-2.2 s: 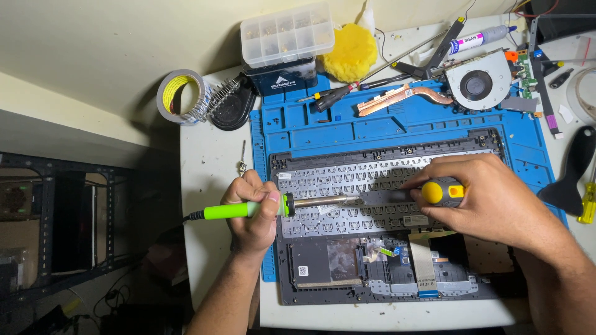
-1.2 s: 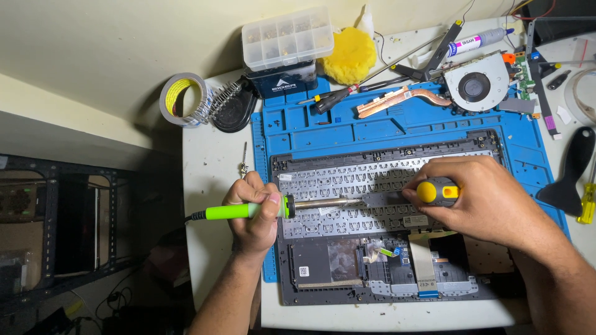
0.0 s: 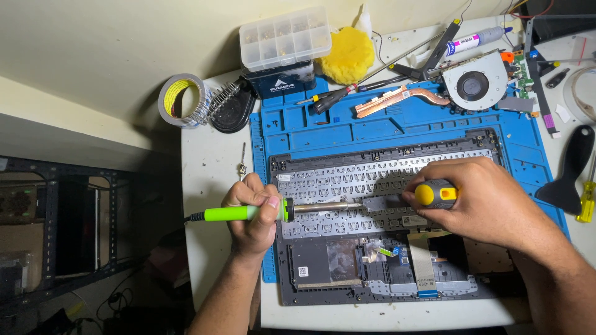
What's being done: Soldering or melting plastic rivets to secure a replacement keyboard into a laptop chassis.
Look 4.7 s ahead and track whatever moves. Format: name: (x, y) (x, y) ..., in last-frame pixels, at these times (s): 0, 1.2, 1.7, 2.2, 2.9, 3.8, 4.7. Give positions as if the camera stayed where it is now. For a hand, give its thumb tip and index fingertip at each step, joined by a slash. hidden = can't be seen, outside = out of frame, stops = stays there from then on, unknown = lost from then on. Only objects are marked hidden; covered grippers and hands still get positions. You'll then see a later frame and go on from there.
screwdriver with yellow and black handle: (431, 195) (444, 193) stops
right hand: (410, 201)/(409, 197) (415, 202)/(414, 196) (416, 203)/(414, 196) (415, 202)/(415, 196) (417, 201)/(415, 195) (417, 203)/(416, 196) (422, 204)/(415, 195)

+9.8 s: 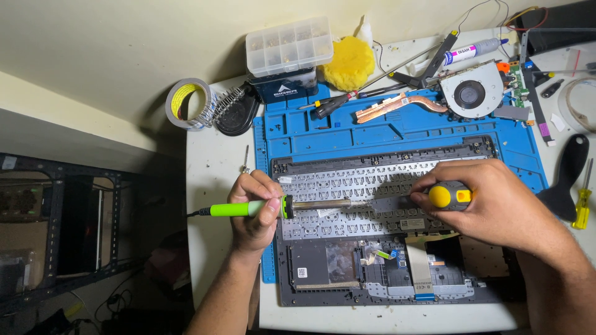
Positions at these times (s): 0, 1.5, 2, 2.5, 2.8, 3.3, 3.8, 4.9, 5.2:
green-handled soldering iron: (285, 207) (287, 209) (289, 207) (296, 207) (297, 206) (296, 207) (293, 208) (282, 204) (262, 192)
screwdriver with yellow and black handle: (444, 196) (449, 196) (449, 196) (450, 196) (450, 196) (452, 195) (455, 195) (450, 177) (446, 169)
flat dark gray plastic strip: (393, 204) (395, 203) (395, 203) (395, 204) (395, 204) (397, 203) (398, 202) (402, 180) (407, 172)
left hand: (275, 201)/(265, 200) (278, 201)/(265, 205) (280, 200)/(268, 203) (288, 203)/(277, 202) (289, 203)/(277, 203) (290, 208)/(277, 203) (288, 210)/(274, 207) (271, 194)/(265, 196) (247, 190)/(245, 188)
right hand: (419, 203)/(415, 196) (422, 204)/(419, 196) (423, 204)/(417, 197) (421, 206)/(416, 197) (424, 205)/(416, 196) (425, 204)/(419, 195) (425, 203)/(421, 196) (431, 183)/(430, 174) (435, 177)/(439, 166)

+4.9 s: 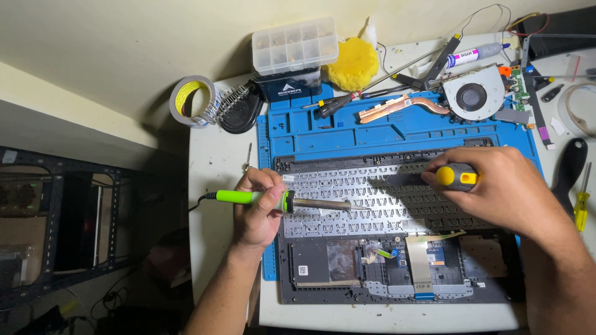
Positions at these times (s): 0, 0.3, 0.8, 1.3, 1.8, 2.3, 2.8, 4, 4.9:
green-handled soldering iron: (286, 201) (266, 188) (258, 187) (252, 184) (253, 185) (258, 187) (257, 185) (270, 195) (272, 197)
screwdriver with yellow and black handle: (452, 177) (448, 170) (459, 162) (485, 173) (396, 158) (395, 160) (396, 160) stops
left hand: (275, 190)/(269, 192) (252, 187)/(249, 184) (245, 174)/(233, 188) (239, 174)/(229, 183) (240, 173)/(229, 185) (245, 174)/(233, 185) (245, 174)/(233, 186) (261, 185)/(247, 195) (264, 188)/(252, 198)
right hand: (433, 182)/(432, 174) (437, 178)/(441, 167) (432, 169)/(434, 144) (519, 160)/(509, 180) (458, 124)/(420, 159) (450, 130)/(416, 163) (450, 130)/(417, 162) (459, 132)/(417, 162) (457, 134)/(417, 164)

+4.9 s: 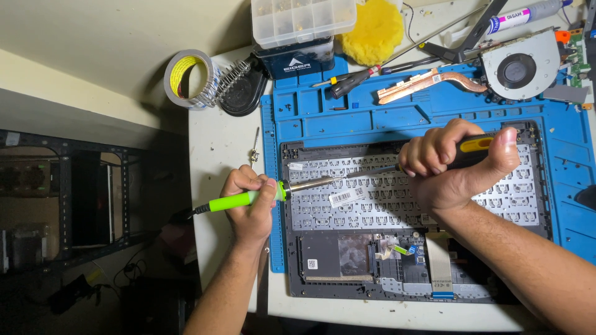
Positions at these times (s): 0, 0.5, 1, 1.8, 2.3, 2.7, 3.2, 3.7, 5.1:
left hand: (268, 181)/(256, 192) (275, 192)/(263, 204) (276, 193)/(259, 189) (275, 182)/(257, 185) (276, 189)/(256, 190) (276, 189)/(257, 190) (277, 190)/(258, 193) (276, 189)/(257, 192) (288, 177)/(274, 191)
right hand: (508, 131)/(448, 162) (506, 139)/(447, 166) (507, 136)/(449, 165) (510, 143)/(447, 168) (511, 141)/(449, 168) (511, 142)/(449, 168) (511, 143)/(448, 170) (511, 146)/(448, 171) (506, 146)/(446, 173)

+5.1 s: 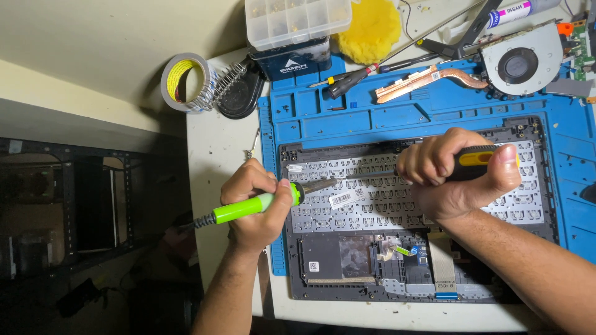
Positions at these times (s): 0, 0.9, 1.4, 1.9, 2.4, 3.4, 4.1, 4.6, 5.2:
green-handled soldering iron: (287, 195) (281, 196) (285, 196) (287, 197) (286, 197) (286, 196) (286, 197) (270, 197) (283, 198)
left hand: (287, 182)/(273, 196) (279, 185)/(266, 199) (280, 184)/(268, 199) (282, 184)/(270, 199) (280, 185)/(270, 200) (279, 184)/(268, 198) (280, 183)/(269, 199) (269, 194)/(256, 191) (282, 207)/(267, 202)
right hand: (508, 148)/(446, 175) (504, 145)/(443, 173) (487, 132)/(434, 164) (494, 127)/(440, 161) (494, 139)/(437, 166) (495, 139)/(435, 167) (490, 136)/(434, 165) (495, 135)/(439, 165) (501, 132)/(441, 163)

